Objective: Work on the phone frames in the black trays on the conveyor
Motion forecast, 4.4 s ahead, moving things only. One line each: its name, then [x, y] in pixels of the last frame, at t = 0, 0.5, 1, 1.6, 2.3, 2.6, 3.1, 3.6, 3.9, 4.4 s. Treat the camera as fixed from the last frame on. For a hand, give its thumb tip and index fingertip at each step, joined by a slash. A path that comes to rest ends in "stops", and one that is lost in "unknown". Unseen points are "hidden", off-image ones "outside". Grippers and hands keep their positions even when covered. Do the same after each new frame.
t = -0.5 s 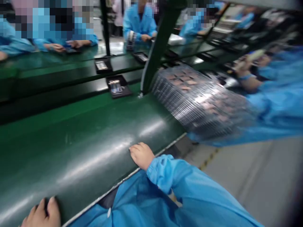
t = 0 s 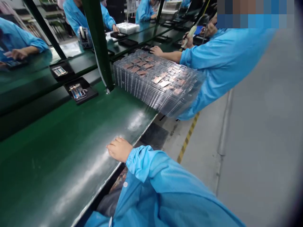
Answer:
black tray with phone frame: [80, 91] [80, 91] [77, 94] [72, 115] [74, 169] [77, 167] [78, 171] [65, 189] [69, 189] [68, 188]
cream pointed pry tool: hidden hidden hidden hidden [107, 177] [108, 174] [111, 178] [102, 178] [109, 176] [99, 163]
right hand: [109, 149]/[108, 148] [105, 141]/[105, 142] [96, 103]/[97, 100] [80, 135]/[86, 133] [99, 184]/[99, 174] [101, 180]/[101, 172] [103, 182]/[109, 185] [90, 186]/[101, 190] [89, 175]/[96, 180] [96, 149]/[96, 151]

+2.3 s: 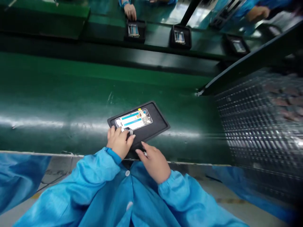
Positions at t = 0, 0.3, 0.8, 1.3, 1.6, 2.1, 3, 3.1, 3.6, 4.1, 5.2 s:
black tray with phone frame: [139, 126] [139, 126] [139, 130] [131, 136] [130, 136] [130, 136] stops
cream pointed pry tool: [145, 153] [145, 151] [146, 157] [145, 151] [149, 156] [150, 139] [147, 139] [147, 139] [147, 138] [146, 138] [144, 131]
left hand: [132, 135]/[127, 131] [132, 137]/[129, 133] [119, 147]/[119, 139] [127, 151]/[130, 145] [132, 144]/[133, 142] [131, 140]/[132, 140] [132, 140]/[134, 139] [133, 140]/[133, 139] [132, 141]/[133, 140] [132, 141]/[134, 140] [130, 129]/[130, 128]
right hand: [138, 151]/[139, 143] [139, 149]/[139, 142] [140, 153]/[139, 158] [135, 147]/[136, 156] [136, 138]/[136, 145] [160, 128]/[152, 127] [154, 137]/[152, 132] [154, 137]/[152, 132] [154, 137]/[153, 132] [154, 137]/[152, 132] [152, 121]/[146, 123]

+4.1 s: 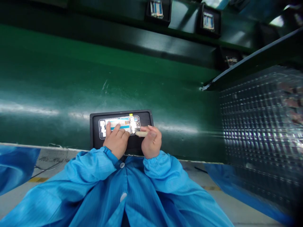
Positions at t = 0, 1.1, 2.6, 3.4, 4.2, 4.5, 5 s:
black tray with phone frame: [122, 131] [121, 129] [122, 128] [122, 130] [129, 127] [124, 132] [120, 132]
cream pointed pry tool: [142, 134] [140, 126] [126, 122] [134, 121] hidden hidden [134, 120]
left hand: [126, 135]/[128, 134] [125, 122]/[125, 121] [123, 125]/[125, 120] [127, 125]/[127, 123] [129, 127]/[130, 124] [124, 129]/[126, 126] [122, 124]/[123, 124]
right hand: [150, 133]/[148, 127] [149, 115]/[143, 117] [119, 116]/[120, 119] [139, 114]/[134, 114] unknown

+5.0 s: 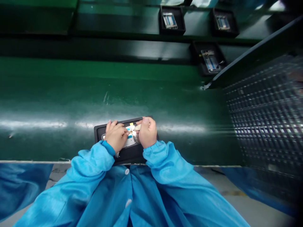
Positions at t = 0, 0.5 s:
black tray with phone frame: [125, 140] [119, 135]
left hand: [127, 132]/[128, 132] [126, 126]/[124, 126]
right hand: [145, 118]/[141, 119] [137, 114]/[134, 115]

